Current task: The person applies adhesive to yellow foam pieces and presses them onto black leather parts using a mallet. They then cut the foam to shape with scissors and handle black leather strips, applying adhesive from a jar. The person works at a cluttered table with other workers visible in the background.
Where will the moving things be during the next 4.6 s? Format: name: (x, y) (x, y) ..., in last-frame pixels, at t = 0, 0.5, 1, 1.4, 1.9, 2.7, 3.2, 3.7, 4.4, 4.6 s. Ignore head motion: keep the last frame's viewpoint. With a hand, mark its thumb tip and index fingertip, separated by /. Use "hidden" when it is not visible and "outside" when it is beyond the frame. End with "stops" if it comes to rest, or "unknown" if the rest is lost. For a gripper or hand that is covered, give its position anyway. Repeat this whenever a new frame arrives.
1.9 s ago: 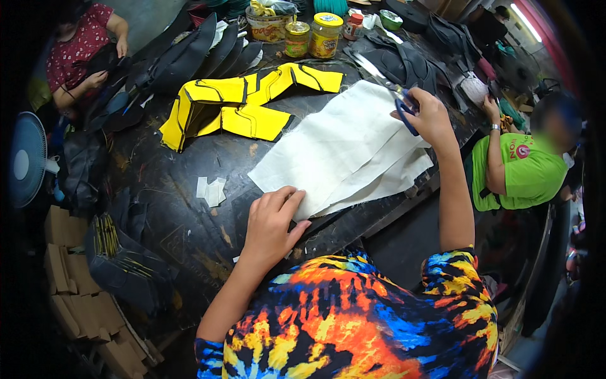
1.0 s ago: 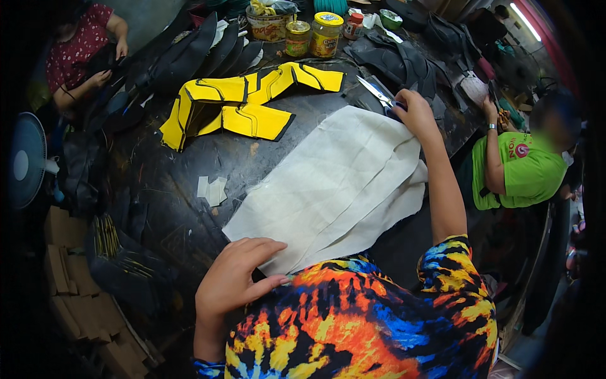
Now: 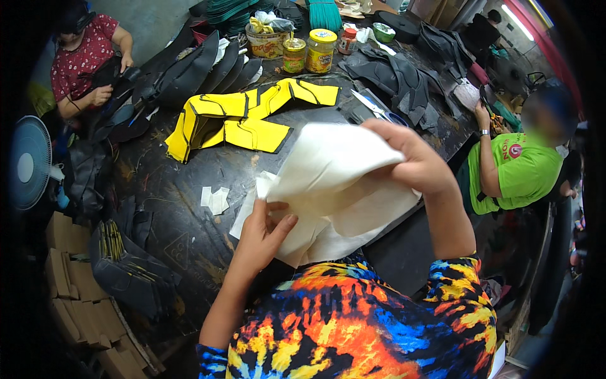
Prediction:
white fabric sheet: (331, 185) (348, 215) (353, 214) (370, 173) (341, 194) (336, 190) (361, 204) (402, 248) (355, 260) (355, 260)
left hand: (294, 219)/(278, 195) (281, 230)/(280, 192) (288, 231)/(286, 194) (293, 224)/(287, 198) (234, 160)/(265, 149) (284, 214)/(263, 181) (271, 211)/(263, 179) (198, 222)/(190, 206) (299, 263)/(290, 237) (318, 252)/(310, 238)
right hand: (389, 173)/(350, 137) (415, 207)/(419, 196) (417, 201)/(415, 193) (434, 129)/(429, 115) (368, 279)/(340, 261) (337, 253)/(312, 207) (388, 227)/(375, 207) (419, 242)/(423, 233) (305, 257)/(295, 256) (337, 262)/(308, 251)

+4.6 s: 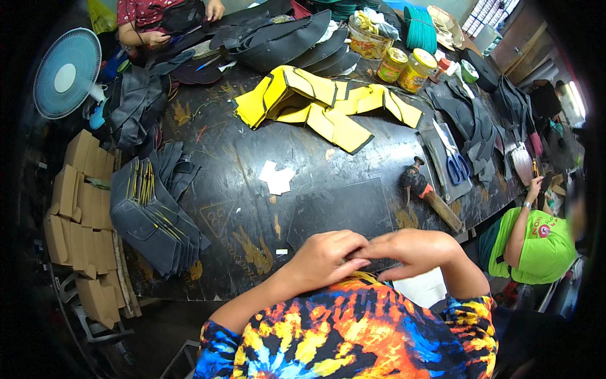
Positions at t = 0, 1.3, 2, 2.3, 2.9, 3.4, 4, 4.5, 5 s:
yellow and black shoe panel: (284, 79) (252, 90) (168, 169) (180, 235) (206, 238) (291, 269) (291, 223) (310, 144) (304, 142)
small white fabric strip: hidden hidden hidden hidden (274, 163) (271, 160) (313, 130) (388, 154) (331, 167)
left hand: (368, 264)/(364, 249) (272, 102)/(249, 80) (123, 167)/(180, 136) (147, 225)/(188, 189) (170, 232)/(200, 212) (247, 268)/(287, 242) (262, 248)/(275, 202) (307, 153)/(303, 120) (307, 158)/(301, 124)
right hand: (380, 279)/(358, 260) (348, 217)/(350, 202) (288, 169)/(288, 164) (273, 167)/(281, 158) (274, 162)/(275, 157) (272, 154)/(275, 153) (327, 128)/(325, 121) (391, 166)/(398, 131) (342, 164)/(338, 153)

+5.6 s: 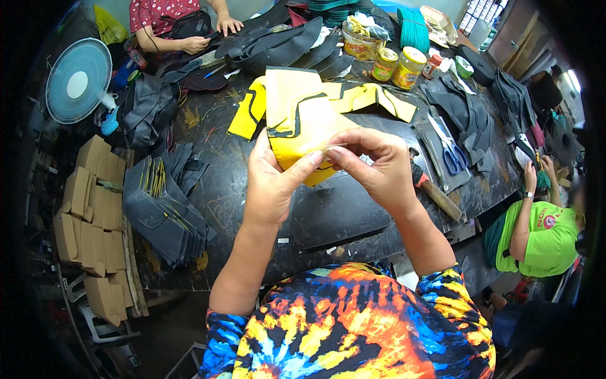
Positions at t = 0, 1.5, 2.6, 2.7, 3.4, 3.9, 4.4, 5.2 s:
wooden-handled hammer: (430, 189) (430, 189) (430, 189) (430, 189) (380, 206) (372, 204) (391, 191) (420, 170)
yellow and black shoe panel: (301, 133) (310, 145) (341, 185) (337, 193) (343, 204) (341, 204) (341, 199) (323, 192)
small white fabric strip: (327, 150) (327, 168) (343, 189) (339, 193) (342, 195) (340, 195) (344, 196) (317, 193)
left hand: (321, 155)/(299, 118) (321, 169)/(305, 132) (331, 182)/(325, 145) (321, 189)/(318, 147) (340, 206)/(338, 166) (338, 202)/(331, 162) (336, 202)/(331, 162) (301, 203)/(305, 198)
right hand: (331, 155)/(330, 145) (331, 165)/(339, 156) (350, 190)/(351, 167) (391, 186)/(399, 160) (384, 223)/(389, 200) (374, 224)/(376, 202) (386, 211)/(396, 192) (427, 186)/(434, 169)

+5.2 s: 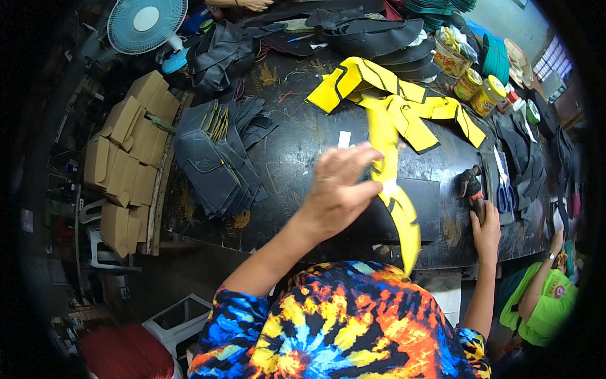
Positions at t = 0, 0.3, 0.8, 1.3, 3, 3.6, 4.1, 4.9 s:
yellow and black shoe panel: (390, 188) (160, 128) (193, 148) stops
yellow and black shoe panel: (355, 72) (355, 72) (355, 72) (313, 75) (343, 115) stops
small white fabric strip: hidden hidden hidden hidden (401, 133) (372, 130) (375, 128) (376, 141)
left hand: (370, 192)/(377, 188) (130, 138)/(135, 130) (163, 143)/(149, 134) (273, 92)/(281, 79) (338, 113)/(334, 91) unknown
right hand: (475, 215)/(485, 201) (466, 192)/(476, 175) (372, 99)/(367, 82) (336, 113)/(318, 96) (411, 135)/(412, 106) (384, 132)/(384, 117) (383, 133)/(383, 118) (387, 135)/(388, 138)

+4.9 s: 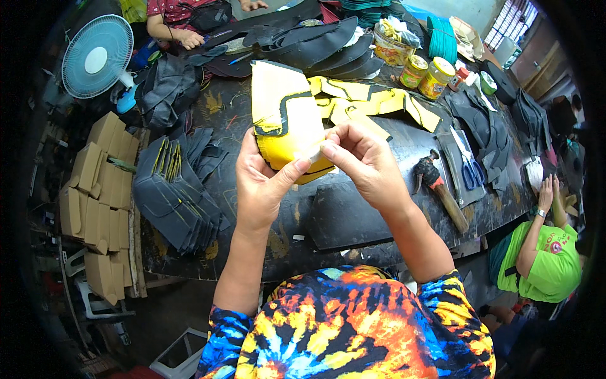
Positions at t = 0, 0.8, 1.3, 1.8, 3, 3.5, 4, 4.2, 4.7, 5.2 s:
wooden-handled hammer: (441, 189) (441, 189) (441, 189) (441, 189) (407, 208) (402, 214) (422, 210) (414, 210) (436, 192) (434, 192)
yellow and black shoe panel: (289, 131) (311, 136) (329, 156) (374, 189) (370, 206) (368, 207) (370, 205) (372, 203) (353, 187) (152, 187)
small white fabric strip: (313, 154) (328, 152) (341, 160) (383, 190) (371, 200) (372, 201) (373, 202) (374, 202) (347, 187) hidden
left hand: (308, 160)/(283, 123) (318, 152)/(301, 123) (338, 163)/(335, 137) (356, 184)/(363, 146) (358, 202)/(363, 171) (357, 198)/(361, 170) (360, 200)/(363, 172) (362, 202)/(366, 176) (324, 200)/(330, 195) (118, 184)/(122, 183)
right hand: (324, 146)/(327, 148) (330, 151)/(351, 140) (350, 157)/(364, 133) (401, 178)/(402, 162) (405, 230)/(413, 207) (401, 230)/(407, 208) (408, 232)/(416, 211) (410, 232)/(419, 212) (442, 205)/(450, 190) (401, 154)/(405, 145)

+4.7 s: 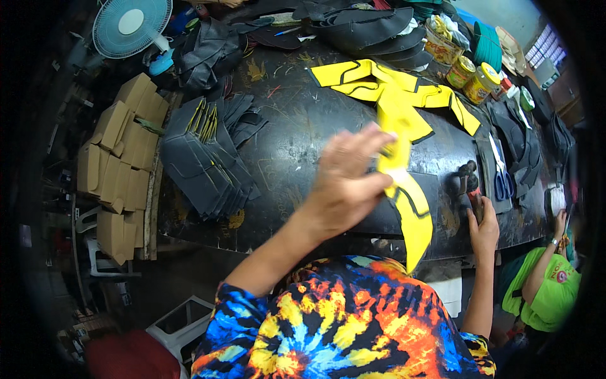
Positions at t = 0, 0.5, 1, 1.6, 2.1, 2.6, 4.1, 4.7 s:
yellow and black shoe panel: (399, 175) (183, 147) (188, 145) stops
yellow and black shoe panel: (365, 69) (365, 69) (364, 72) (325, 131) (253, 118) (256, 132) (295, 134) (297, 131)
small white fabric strip: hidden (368, 154) (368, 154) (368, 154) (365, 156) (365, 152) (388, 142) (421, 138)
left hand: (372, 184)/(380, 180) (141, 143)/(146, 142) (147, 149)/(134, 142) (266, 84)/(308, 87) (209, 104)/(231, 91) (224, 113)/(245, 103) (262, 119)/(286, 108) (270, 120)/(290, 108)
right hand: (472, 211)/(482, 197) (443, 152)/(448, 143) (375, 78)/(382, 72) (350, 108)/(344, 91) (371, 160)/(374, 153) (371, 157)/(377, 152) (392, 136)/(396, 136) (422, 141)/(426, 137)

